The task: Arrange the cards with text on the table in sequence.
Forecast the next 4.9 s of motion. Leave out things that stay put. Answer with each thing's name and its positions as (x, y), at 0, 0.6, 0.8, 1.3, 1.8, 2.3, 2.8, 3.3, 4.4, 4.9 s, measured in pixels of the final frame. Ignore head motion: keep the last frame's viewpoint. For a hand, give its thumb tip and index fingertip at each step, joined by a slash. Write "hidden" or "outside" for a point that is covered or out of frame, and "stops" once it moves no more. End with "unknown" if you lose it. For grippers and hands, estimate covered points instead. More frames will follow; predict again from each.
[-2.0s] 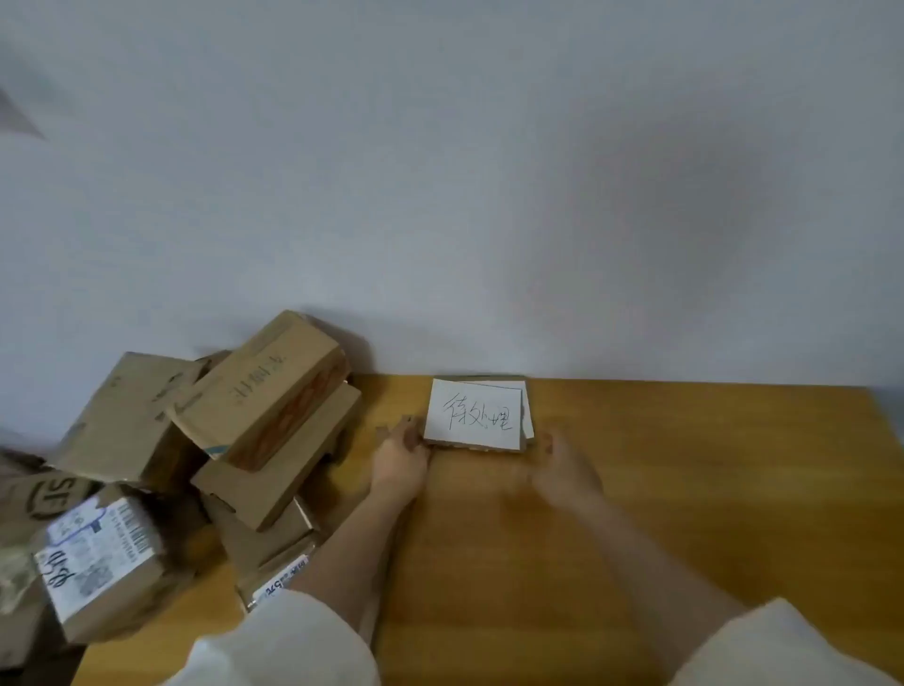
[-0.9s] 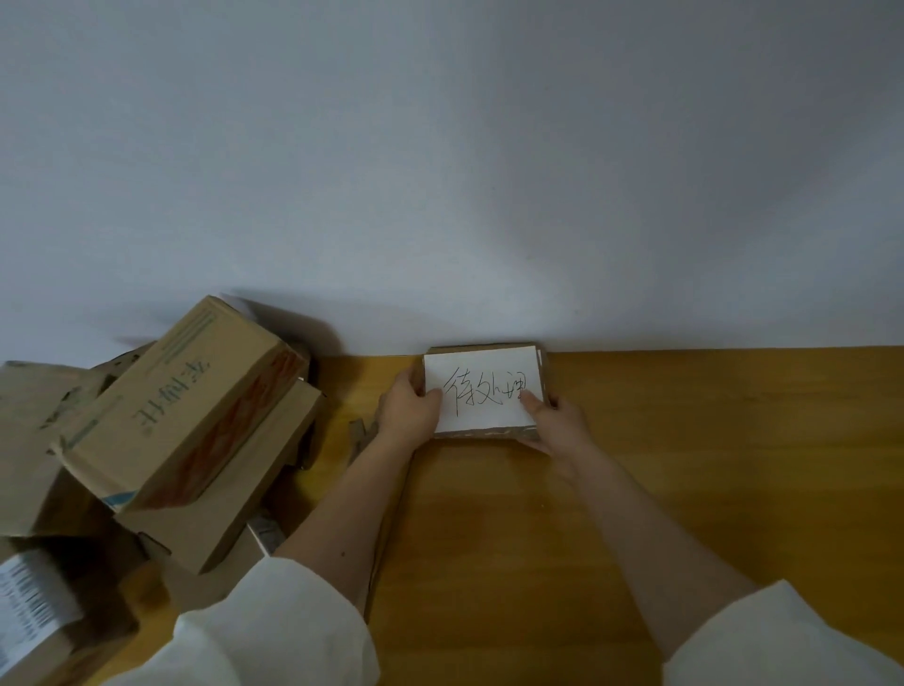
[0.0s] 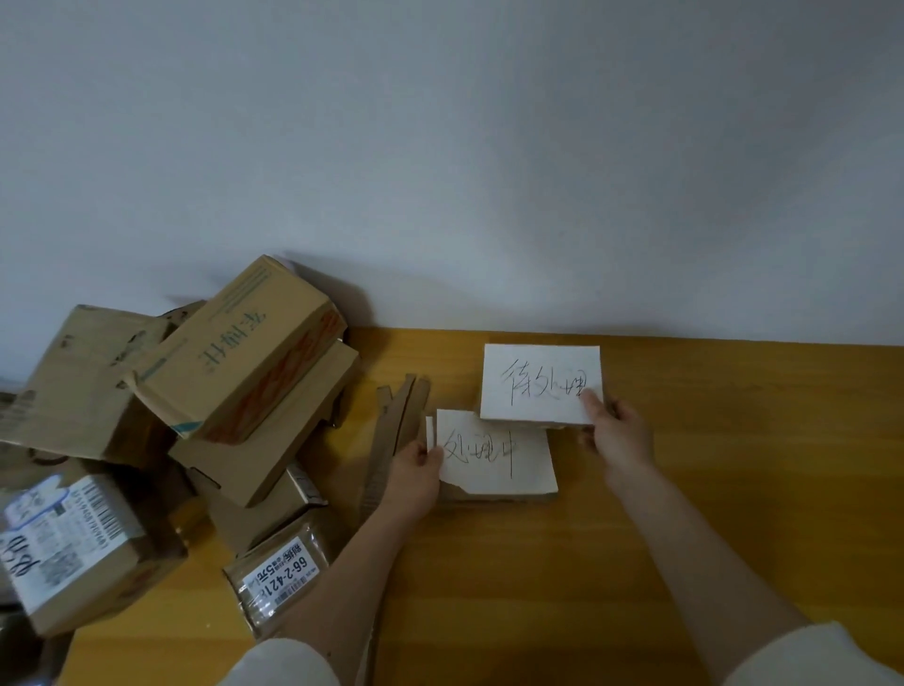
white card marked 待处理: (541, 385) (486, 369) (486, 369) (471, 361) stops
white card marked 处理中: (494, 455) (469, 464) (469, 465) (474, 460) (493, 437) (516, 463) (579, 486) (668, 418) (612, 387) (607, 373)
white card marked 已完成: hidden hidden hidden hidden hidden hidden (496, 504) (606, 510) (603, 475) (591, 466)
left hand: (436, 446)/(442, 442) (407, 452)/(415, 450) (406, 448)/(416, 455) (411, 446)/(419, 453) (421, 448)/(431, 448) (437, 490)/(433, 469) (477, 521)/(471, 494) (558, 516)/(542, 498) (556, 467)/(556, 459) (544, 461)/(542, 453)
right hand: (587, 393)/(586, 394) (531, 377)/(540, 357) (498, 401)/(495, 391) (473, 399)/(478, 384) (542, 416)/(565, 410) (577, 501)/(583, 495) (654, 528)/(656, 521) (751, 476)/(745, 461) (619, 418)/(608, 406) (611, 406)/(604, 394)

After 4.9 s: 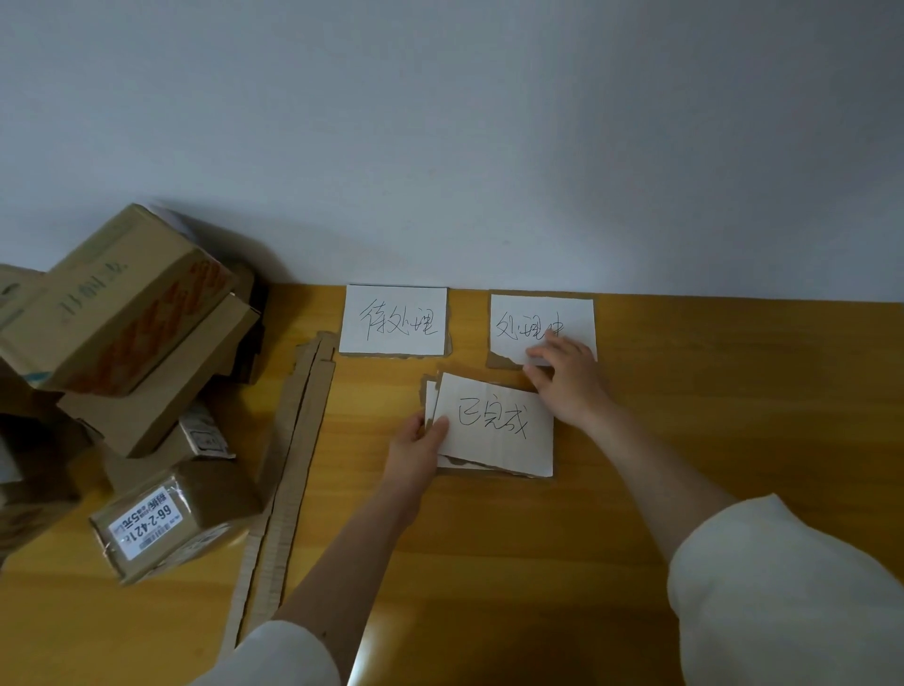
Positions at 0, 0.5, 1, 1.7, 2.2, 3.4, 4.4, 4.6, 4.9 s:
white card marked 已完成: (494, 424) (493, 422) (516, 429) (603, 442) (743, 408) (704, 340) (706, 329) stops
white card marked 异常件: hidden hidden hidden (519, 448) (585, 453) (588, 423) (608, 388) (642, 380) (732, 387)
left hand: (444, 418)/(447, 411) (440, 420)/(439, 412) (458, 443)/(458, 436) (515, 466)/(514, 451) (544, 461)/(532, 449) (550, 427)/(539, 418) (568, 406)/(566, 397) (603, 402)/(603, 393) (670, 400)/(652, 391)
right hand: (528, 364)/(528, 352) (549, 344)/(549, 329) (552, 478)/(562, 458) (660, 484)/(660, 484) (796, 454)/(787, 450) (671, 378)/(684, 348) (698, 377)/(703, 366) (699, 405)/(689, 409) (778, 415)/(775, 413)

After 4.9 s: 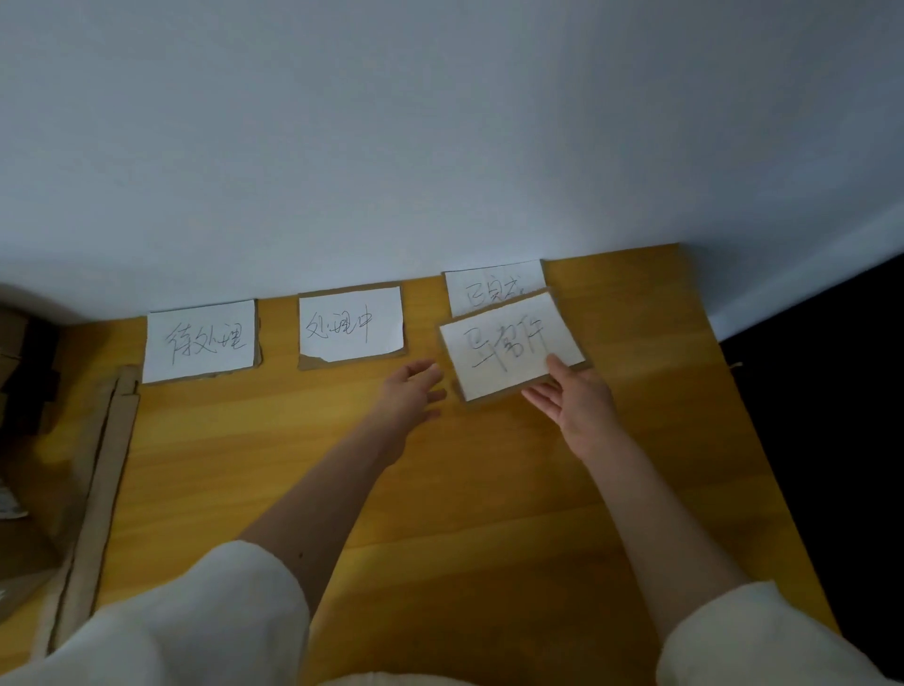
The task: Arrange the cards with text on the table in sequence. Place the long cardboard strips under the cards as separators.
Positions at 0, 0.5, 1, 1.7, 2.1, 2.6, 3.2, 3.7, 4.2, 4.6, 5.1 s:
white card marked 异常件: (511, 345) (635, 341) (634, 334) (635, 286) stops
left hand: (439, 367)/(437, 363) (480, 381)/(476, 362) (491, 392)/(479, 362) (497, 395)/(480, 360) (499, 398)/(481, 360) (477, 386)/(473, 368) (354, 494)/(361, 482) (112, 603)/(114, 578) (2, 684)/(2, 658) (21, 675)/(17, 629) outside/(15, 634)
right hand: (544, 362)/(546, 362) (677, 354)/(692, 368) (612, 362)/(620, 343) (606, 316)/(621, 295) (603, 313)/(622, 293) (594, 313)/(605, 300) (436, 446)/(441, 460) (253, 563)/(263, 567) (80, 644)/(104, 629) (64, 606)/(113, 572) (73, 601)/(107, 558)

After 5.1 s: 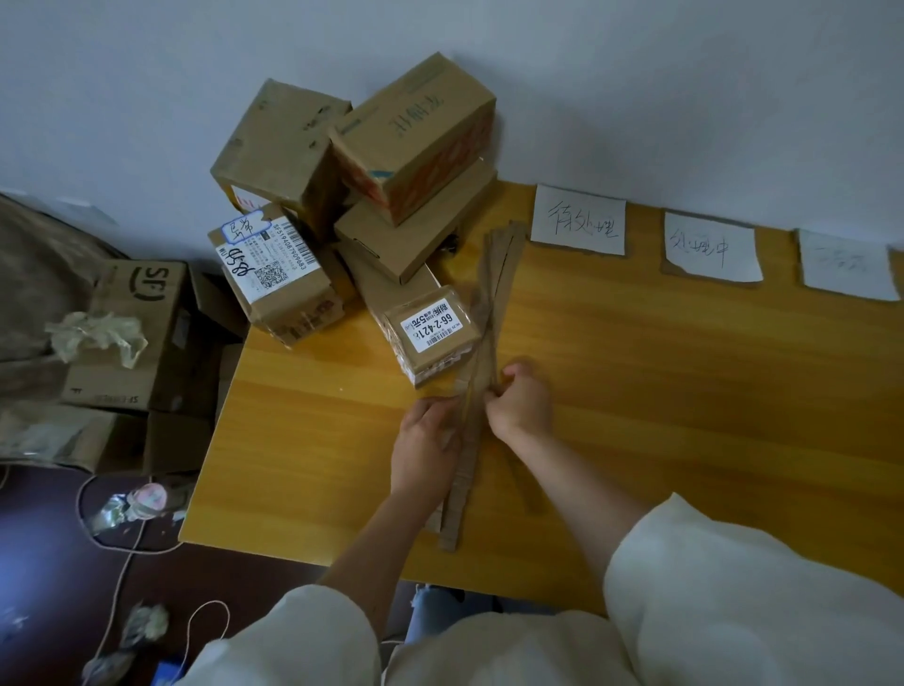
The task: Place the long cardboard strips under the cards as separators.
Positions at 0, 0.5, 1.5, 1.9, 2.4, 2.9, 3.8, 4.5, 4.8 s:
narrow cardboard strip: (494, 375) (571, 390) (640, 391) (638, 384) stops
straight cardboard strip: hidden hidden hidden hidden (484, 377) (483, 378) (537, 385) (730, 406) (803, 429)
long cardboard strip: hidden hidden hidden hidden (480, 411) (480, 413) (496, 400) stops
left hand: (452, 434)/(456, 397) (479, 419)/(478, 391) (490, 423)/(476, 382) (468, 413)/(449, 385) (454, 416)/(442, 372) (460, 426)/(462, 375) (474, 423)/(469, 386) (565, 451)/(549, 410) (679, 466)/(661, 420)
right hand: (490, 389)/(505, 368) (576, 391)/(573, 386) (642, 399)/(649, 385) (545, 380)/(547, 377) (480, 374)/(505, 359) (481, 371)/(492, 370) (540, 365)/(544, 349) (739, 401)/(737, 393) (811, 428)/(806, 420)

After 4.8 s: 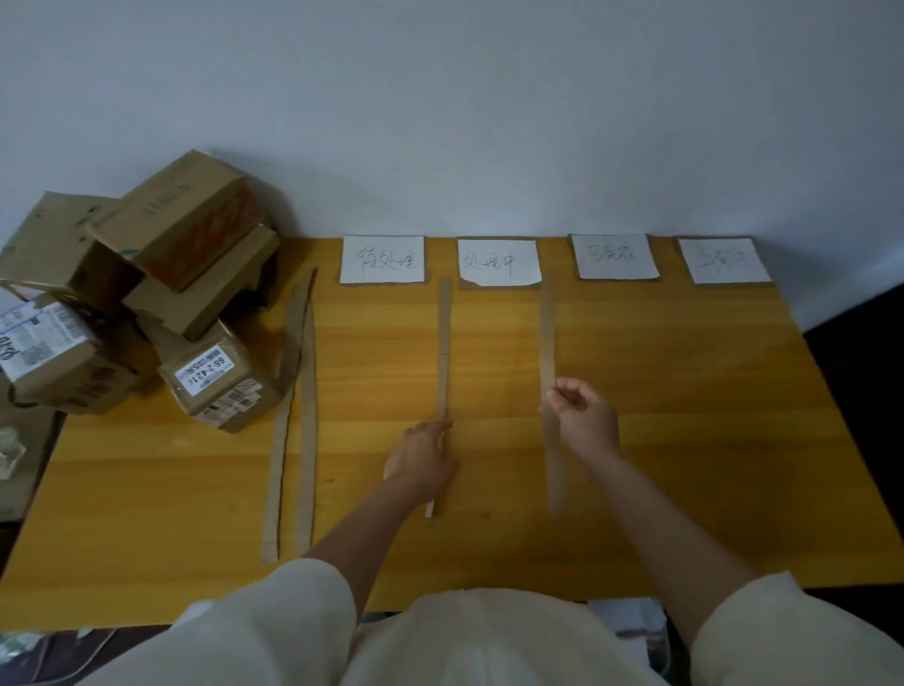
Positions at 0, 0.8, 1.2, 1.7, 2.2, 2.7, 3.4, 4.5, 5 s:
straight cardboard strip: (551, 396) (580, 390) (574, 385) stops
cardboard strip with wide tapered end: (282, 413) (282, 413) (282, 413) (282, 413) (282, 413) (282, 413) (284, 418) (299, 404) (312, 393)
left hand: (457, 451)/(448, 414) (509, 441)/(499, 409) (506, 440)/(497, 412) (490, 427)/(487, 407) (328, 450)/(329, 431) (268, 463)/(258, 442) (260, 464)/(270, 436) (295, 466)/(298, 418) (306, 464)/(316, 416)
right hand: (551, 393)/(550, 387) (589, 401)/(593, 386) (575, 409)/(577, 385) (560, 389)/(562, 379) (399, 407)/(398, 405) (308, 441)/(307, 440) (278, 445)/(285, 440) (295, 412)/(291, 409) (304, 399)/(305, 398)

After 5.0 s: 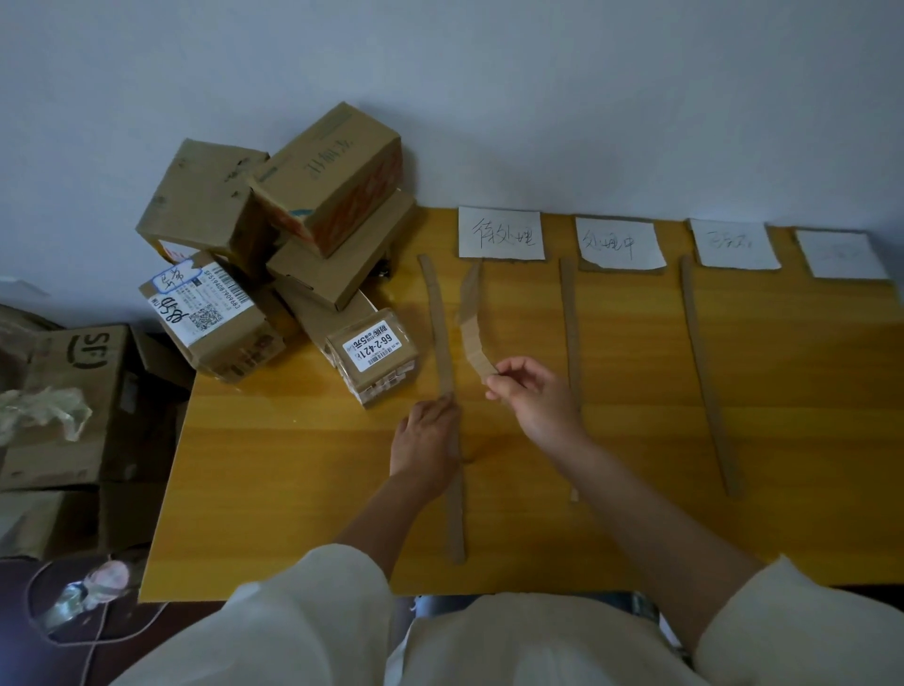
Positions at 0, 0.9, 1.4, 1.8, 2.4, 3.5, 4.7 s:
cardboard strip with wide tapered end: (486, 373) (559, 377) (679, 348) (845, 377) (873, 382) (834, 379) (848, 373)
left hand: (457, 444)/(461, 396) (530, 331)/(532, 329) (679, 354)/(673, 334) (757, 367)/(741, 345) (723, 404)/(703, 368) (720, 420)/(706, 358) (611, 429)/(584, 401)
right hand: (486, 380)/(489, 379) (566, 386)/(571, 390) (693, 343)/(675, 342) (840, 337)/(820, 332) (875, 361)/(863, 361) (828, 377)/(824, 359) (732, 416)/(731, 408)

